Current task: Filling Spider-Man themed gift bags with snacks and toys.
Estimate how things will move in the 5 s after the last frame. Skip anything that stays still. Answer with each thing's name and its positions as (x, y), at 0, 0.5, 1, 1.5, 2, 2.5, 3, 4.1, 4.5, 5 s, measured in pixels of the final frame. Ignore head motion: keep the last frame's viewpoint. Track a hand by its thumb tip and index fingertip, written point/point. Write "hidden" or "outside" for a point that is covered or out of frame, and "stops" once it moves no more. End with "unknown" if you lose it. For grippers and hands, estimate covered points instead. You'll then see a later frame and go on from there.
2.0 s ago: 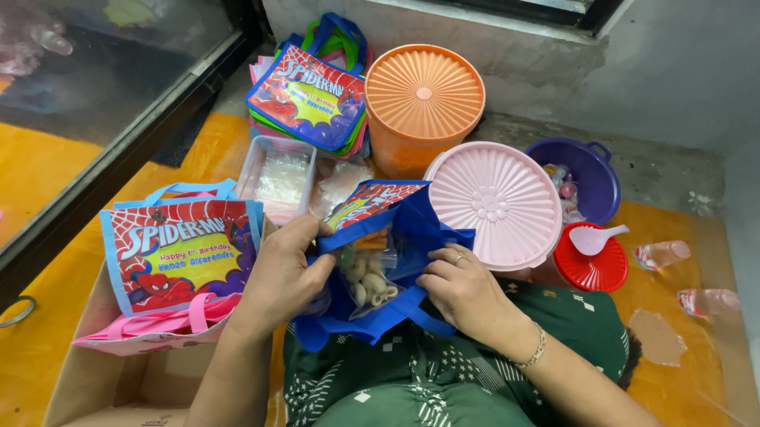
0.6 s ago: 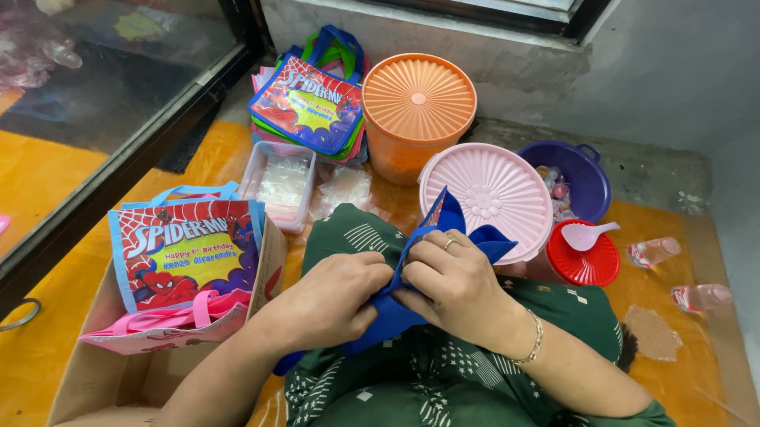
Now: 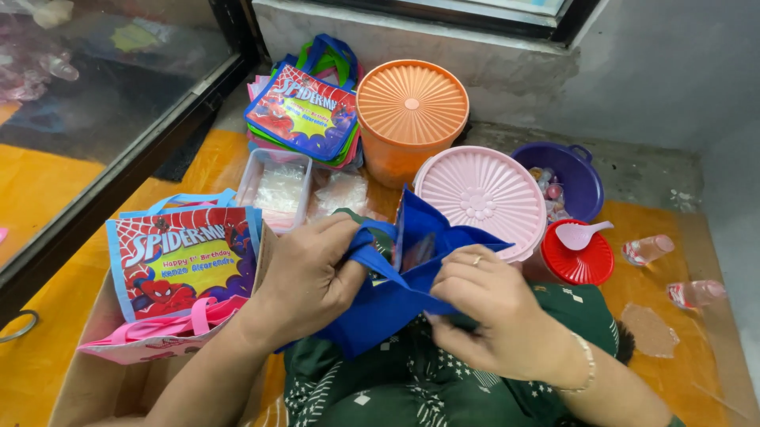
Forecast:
blue Spider-Man gift bag: (398, 282) (395, 305) (423, 297) (437, 309) (460, 314) (465, 312) (470, 306) (399, 301) (388, 319) (387, 325)
left hand: (365, 249)/(347, 259) (397, 243)/(386, 261) (378, 266)/(395, 211) (409, 248)/(382, 300) (438, 327)/(384, 313) (451, 288)/(410, 286) (465, 321)/(451, 262) (377, 293)/(348, 308) (369, 300)/(349, 302) (330, 340)/(319, 324)
right hand: (428, 308)/(434, 307) (417, 265)/(377, 224) (448, 245)/(432, 239) (449, 250)/(431, 250) (440, 250)/(439, 262) (483, 242)/(456, 232) (539, 235)/(503, 237) (428, 215)/(404, 198) (405, 292)/(428, 295) (416, 296)/(439, 299)

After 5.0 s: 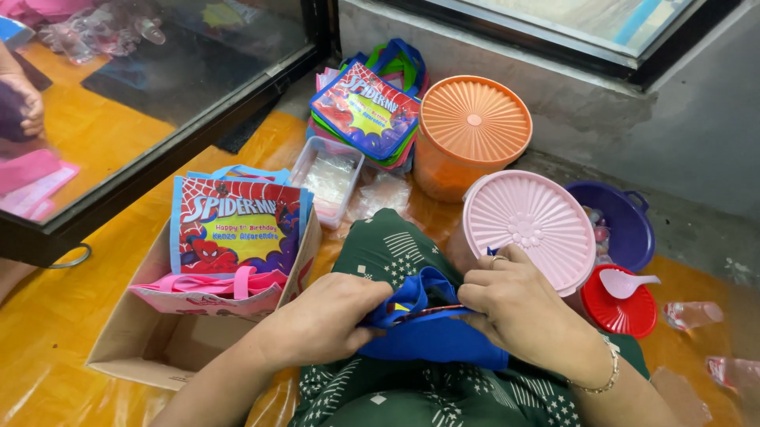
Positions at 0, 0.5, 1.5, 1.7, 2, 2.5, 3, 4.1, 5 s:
blue Spider-Man gift bag: (430, 330) (407, 332) (439, 340) (425, 328) (366, 306) (183, 243) (72, 337) (192, 333) (266, 335)
left hand: (370, 332)/(365, 314) (340, 356)/(330, 347) (447, 356)/(415, 334) (427, 317)/(398, 309) (404, 278)/(373, 274) (201, 194)/(170, 200) outside/(39, 325) (169, 326)/(179, 315) (292, 310)/(275, 253)
right hand: (462, 307)/(487, 315) (472, 344)/(478, 339) (460, 320)/(481, 328) (454, 302)/(455, 288) (424, 251)/(431, 245) (307, 163)/(314, 167) (169, 311)/(163, 301) (240, 317)/(247, 315) (425, 316)/(421, 301)

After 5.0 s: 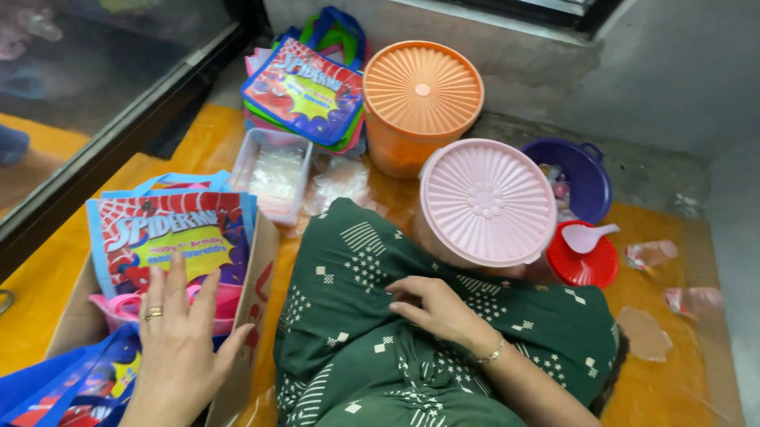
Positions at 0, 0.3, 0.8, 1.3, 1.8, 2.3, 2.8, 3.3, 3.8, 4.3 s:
left hand: (246, 328)/(214, 272) (359, 327)/(358, 280) (403, 358)/(411, 314) (422, 360)/(430, 314) (449, 276)/(423, 251) (450, 296)/(406, 273) (455, 327)/(411, 291) (459, 280)/(426, 277) (406, 249)/(396, 234) (409, 252)/(396, 241)
right hand: (392, 307)/(386, 292) (465, 324)/(458, 316) (467, 326)/(459, 319) (469, 328)/(464, 324) (521, 299)/(517, 291) (448, 282)/(455, 297) (458, 322)/(464, 342) (480, 286)/(479, 283) (471, 280)/(470, 278) (469, 277)/(470, 281)

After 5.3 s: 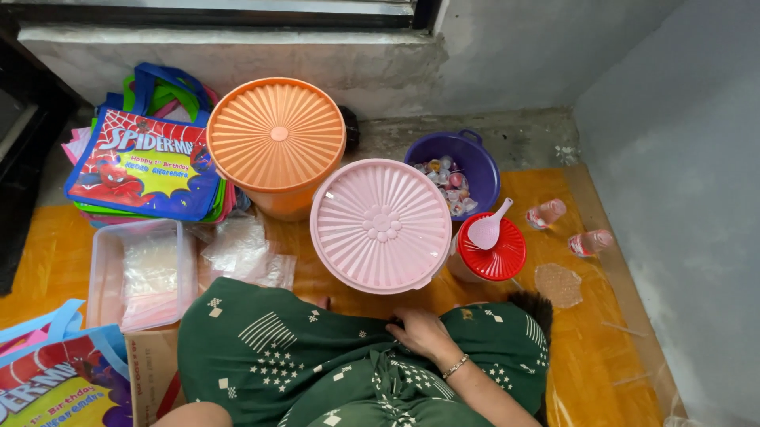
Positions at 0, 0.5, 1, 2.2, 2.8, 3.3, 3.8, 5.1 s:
right hand: (388, 326)/(394, 321) (386, 318)/(389, 317) (385, 318)/(389, 313) (439, 292)/(443, 274) (408, 260)/(407, 235) (395, 261)/(393, 249) (395, 241)/(396, 225) (337, 317)/(331, 328)

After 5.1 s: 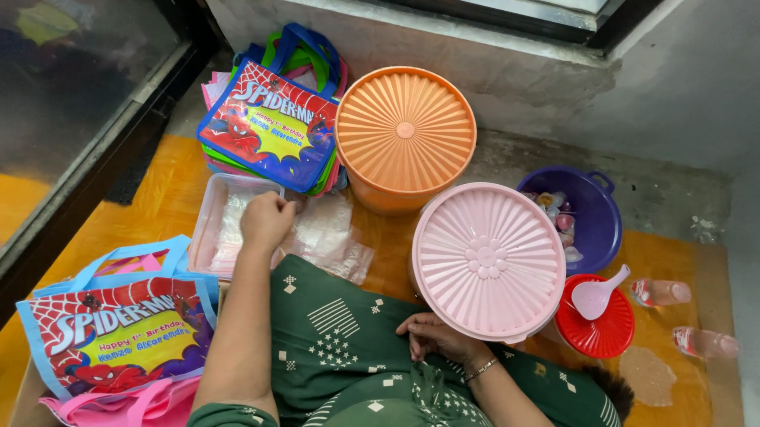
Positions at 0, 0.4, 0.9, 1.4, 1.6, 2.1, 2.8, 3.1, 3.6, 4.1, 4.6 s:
small clear plastic zip bag: hidden hidden (242, 227) (340, 262) (434, 335) (467, 374) outside outside outside (480, 421) (483, 384)
left hand: (288, 206)/(286, 213) (272, 227)/(243, 219) (243, 217)/(236, 222) (349, 266)/(332, 248) (455, 356)/(451, 340) (466, 382)/(464, 373) outside outside outside outside/(499, 385) (477, 396)/(486, 358)
right hand: (407, 328)/(397, 337) (408, 325)/(400, 334) (411, 328)/(402, 333) (414, 342)/(405, 337) (449, 360)/(426, 337) (494, 407)/(477, 379) outside outside outside (488, 422)/(477, 413) (480, 392)/(479, 365)

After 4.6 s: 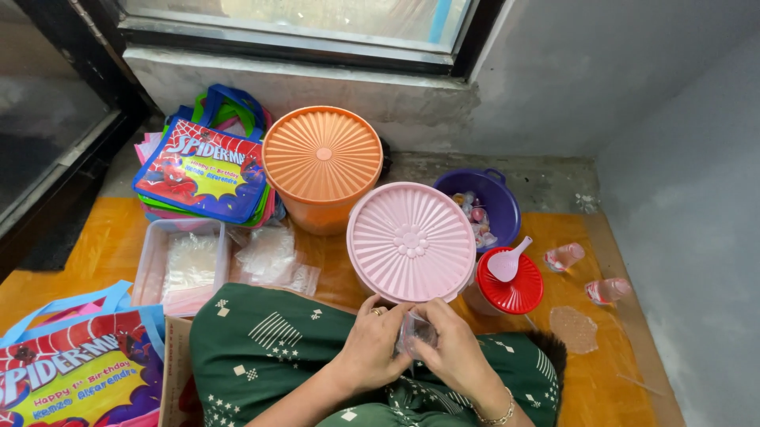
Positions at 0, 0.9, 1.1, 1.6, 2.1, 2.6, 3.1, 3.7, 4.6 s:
small clear plastic zip bag: (413, 333) (387, 312) (381, 326) (306, 300) (279, 310) (278, 312) (275, 316) (279, 318) (301, 310)
orange ribbed container lid: (323, 153) (323, 153) (323, 153) (323, 153) (322, 151) (319, 152) (315, 152) (384, 122) (404, 233)
left hand: (410, 346)/(412, 312) (398, 330)/(388, 292) (395, 344)/(387, 326) (325, 306)/(304, 304) (296, 312)/(277, 308) (296, 316)/(278, 312) (292, 319)/(275, 316) (298, 320)/(280, 318) (317, 307)/(304, 307)
right hand: (411, 341)/(407, 318) (387, 329)/(395, 334) (373, 340)/(377, 330) (317, 220)/(329, 212) (298, 195)/(300, 200) (260, 196)/(273, 182) (268, 184)/(269, 186) (377, 164)/(379, 160) (371, 299)/(380, 279)

